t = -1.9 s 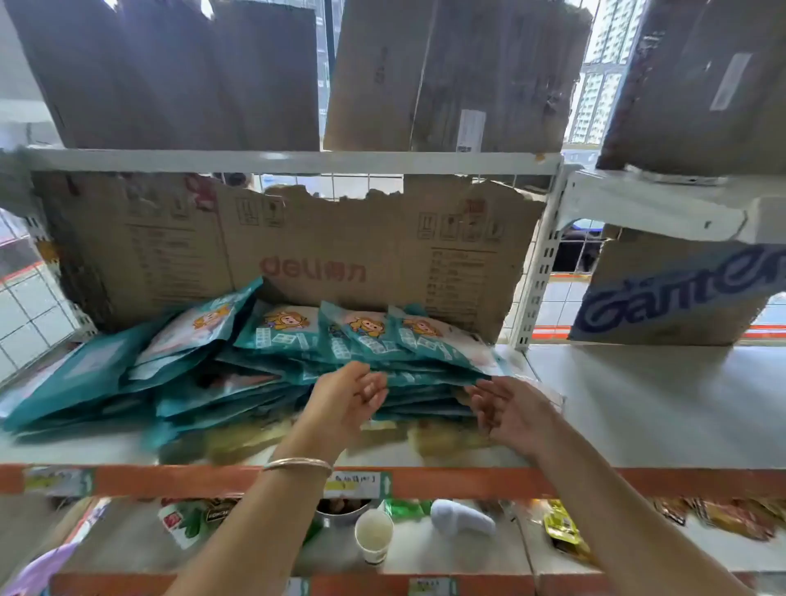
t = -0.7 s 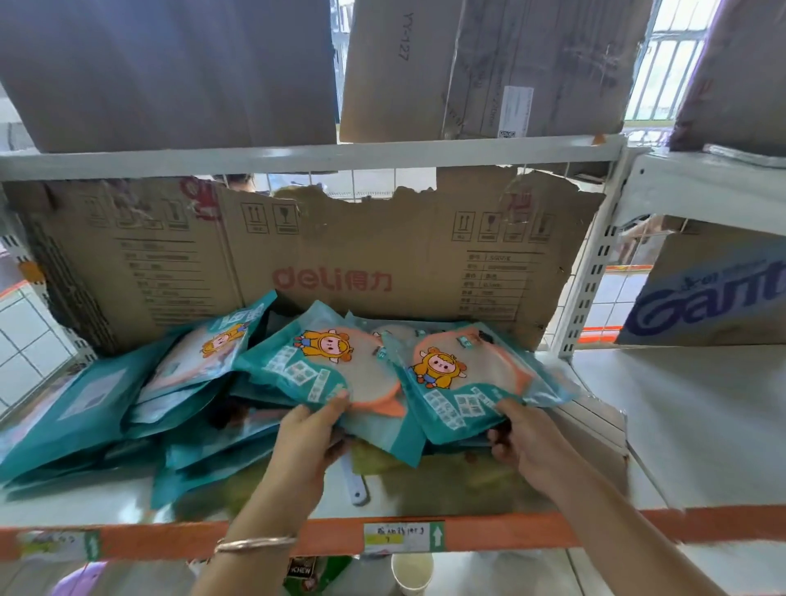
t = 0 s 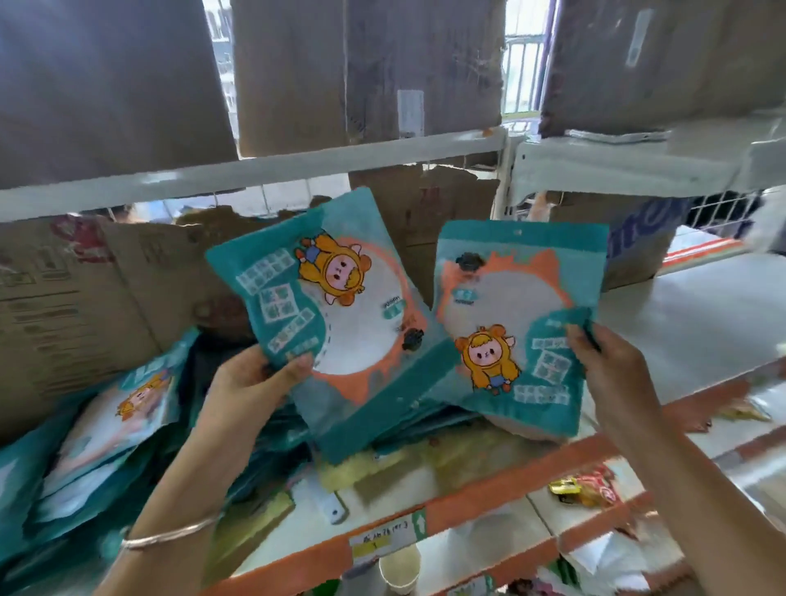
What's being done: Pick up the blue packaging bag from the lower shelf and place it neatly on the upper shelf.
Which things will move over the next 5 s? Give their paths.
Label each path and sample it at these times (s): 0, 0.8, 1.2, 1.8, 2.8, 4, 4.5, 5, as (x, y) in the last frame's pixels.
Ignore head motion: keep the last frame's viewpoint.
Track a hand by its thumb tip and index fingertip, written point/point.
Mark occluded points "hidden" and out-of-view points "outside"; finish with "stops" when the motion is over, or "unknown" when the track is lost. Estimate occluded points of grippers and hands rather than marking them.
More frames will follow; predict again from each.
teal bag with orange cartoon design: (338, 322) outside outside outside (722, 228) (689, 235) stops
teal bag with orange cartoon design: (516, 326) outside outside outside outside (756, 221) outside outside

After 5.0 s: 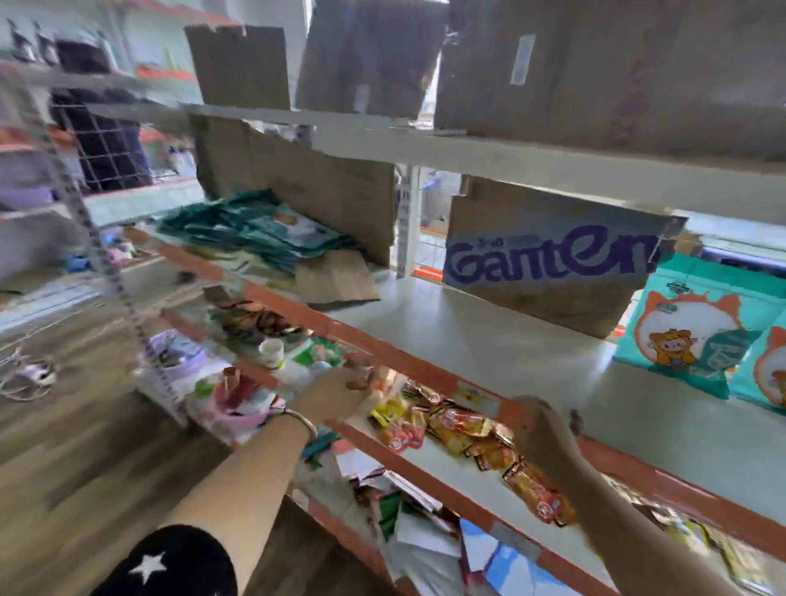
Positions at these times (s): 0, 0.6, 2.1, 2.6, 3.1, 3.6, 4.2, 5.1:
teal bag with gray cartoon design: hidden (283, 220) (291, 209) (299, 243) (300, 240) (319, 224) (451, 295) (645, 358)
teal bag with gray cartoon design: hidden hidden (318, 213) (320, 234) (318, 239) (350, 227) (501, 317) outside
left hand: (358, 396)/(363, 402) (248, 308)/(254, 306) (287, 224)/(289, 225) (291, 233)/(283, 234) (293, 240)/(277, 243) (302, 218)/(303, 230) (417, 284)/(412, 290) (596, 338)/(591, 347)
right hand: (518, 425)/(514, 404) (344, 302)/(341, 287) (302, 234)/(313, 242) (332, 242)/(337, 248) (335, 253)/(338, 254) (379, 251)/(376, 249) (555, 376)/(556, 362) outside

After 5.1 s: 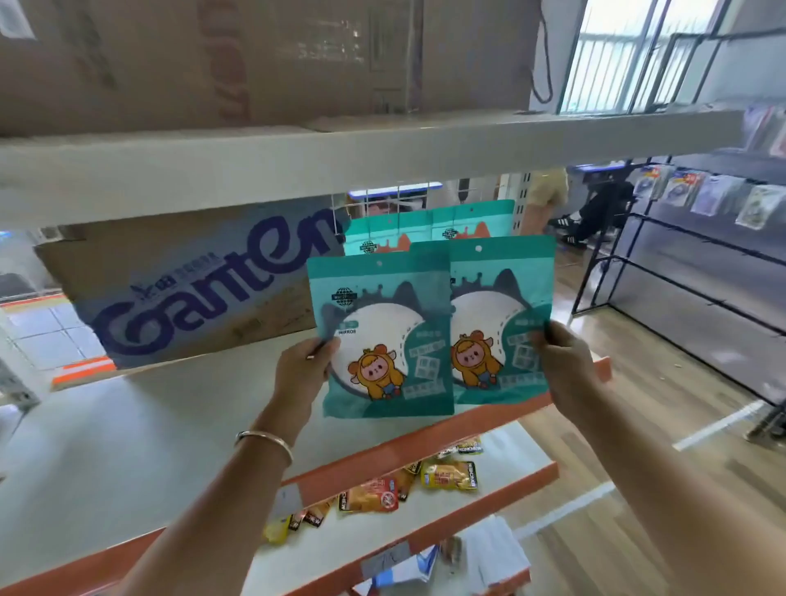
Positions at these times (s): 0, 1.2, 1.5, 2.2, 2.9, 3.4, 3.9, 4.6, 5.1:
teal bag with gray cartoon design: (383, 332) (402, 277) (397, 277) (399, 273) (395, 268) stops
teal bag with gray cartoon design: (501, 320) (485, 260) (481, 259) (481, 256) (468, 263) stops
left hand: (337, 341)/(339, 356) (369, 291)/(370, 295) (366, 291)/(362, 296) (372, 301)/(355, 294) (380, 399)/(374, 395) (358, 544)/(338, 494) outside unknown
right hand: (534, 338)/(520, 329) (510, 268)/(503, 265) (499, 283)/(500, 270) (500, 284)/(502, 267) (493, 370)/(489, 358) (492, 476)/(480, 427) outside outside outside

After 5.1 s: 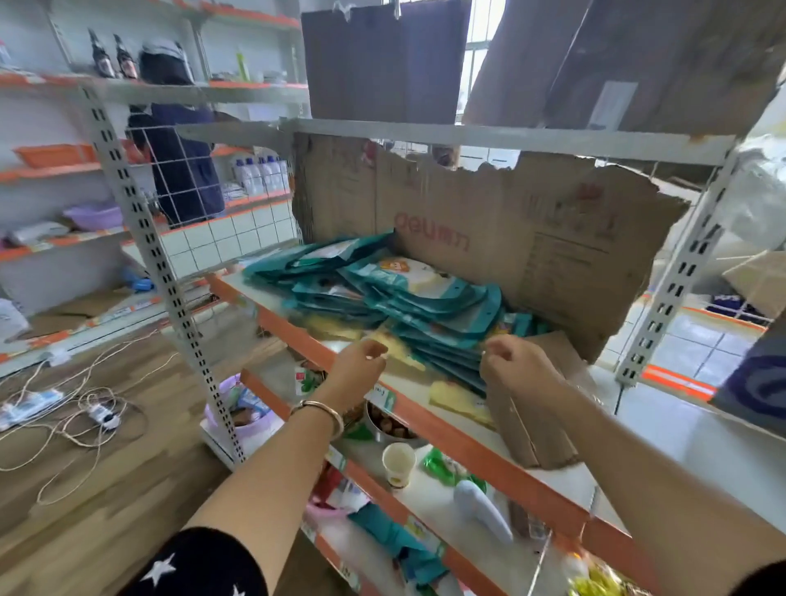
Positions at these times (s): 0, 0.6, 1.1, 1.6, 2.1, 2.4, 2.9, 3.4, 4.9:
teal bag with yellow cartoon design: (405, 276) (405, 276) (425, 275) (426, 297) (441, 317) (451, 325) (515, 339) outside outside
teal bag with dark teal cartoon design: hidden (460, 290) (459, 296) (502, 345) (501, 351) (525, 354) (605, 349) outside hidden
left hand: (380, 357)/(387, 348) (393, 291)/(399, 283) (416, 281)/(416, 280) (477, 303)/(478, 310) (429, 291)/(415, 286) (430, 310)/(408, 301) (483, 312)/(469, 317) (734, 464)/(727, 471) outside
right hand: (491, 355)/(485, 346) (449, 315)/(439, 322) (455, 291)/(452, 290) (585, 325)/(587, 324) (528, 358)/(527, 391) (522, 360)/(526, 375) (593, 376)/(580, 366) outside unknown

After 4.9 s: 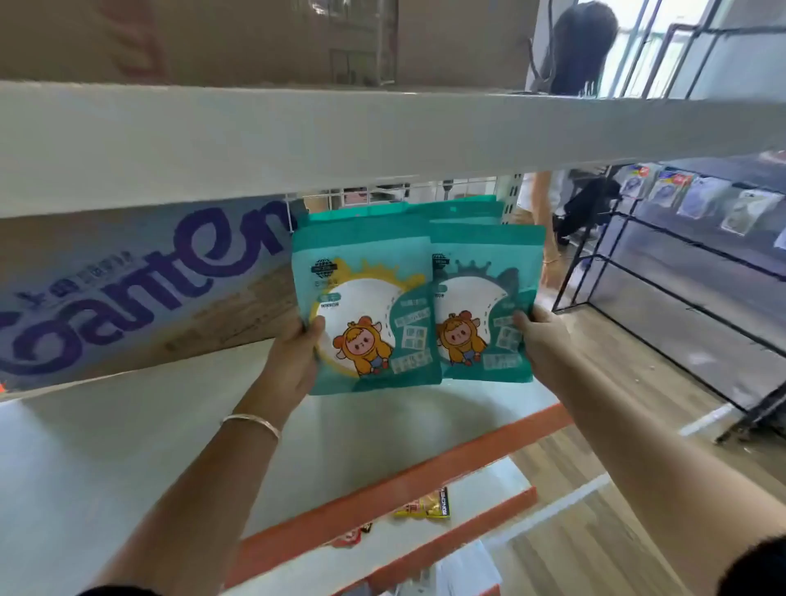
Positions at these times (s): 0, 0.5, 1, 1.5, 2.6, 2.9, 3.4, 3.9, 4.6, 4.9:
teal bag with yellow cartoon design: (366, 307) (361, 281) (362, 278) (361, 280) (361, 280) (361, 280) hidden hidden hidden hidden
teal bag with dark teal cartoon design: (485, 304) (457, 269) (455, 267) (450, 268) (450, 268) (450, 268) hidden hidden hidden hidden
left hand: (320, 323)/(324, 308) (334, 292)/(326, 292) (343, 301)/(328, 301) (330, 341)/(306, 332) outside outside unknown
right hand: (514, 313)/(504, 307) (483, 268)/(480, 267) (475, 279)/(479, 273) (493, 304)/(499, 282) outside outside unknown

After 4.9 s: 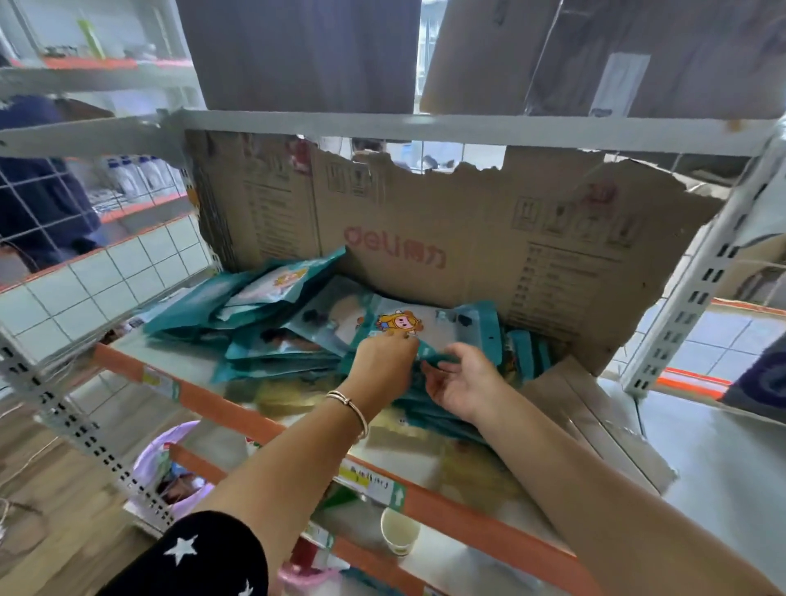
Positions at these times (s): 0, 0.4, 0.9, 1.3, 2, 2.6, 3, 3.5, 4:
teal bag with dark teal cartoon design: (430, 328) (431, 328) (424, 348) (390, 358) (374, 353) (355, 349) (371, 367) (442, 339) (752, 472)
teal bag with orange cartoon design: hidden hidden hidden (466, 350) (466, 350) (451, 326) (491, 351) (554, 320) outside
left hand: (407, 359)/(410, 344) (394, 352)/(403, 328) (418, 329)/(409, 311) (357, 344)/(357, 350) (337, 361)/(330, 373) (314, 363)/(311, 376) (329, 374)/(329, 385) (388, 351)/(395, 357) (685, 462)/(686, 468)
right hand: (438, 352)/(429, 361) (435, 352)/(430, 355) (435, 360)/(435, 359) (452, 364)/(444, 379) (446, 383)/(427, 393) (472, 332)/(463, 348) (524, 351)/(523, 351) (596, 338)/(587, 348) outside

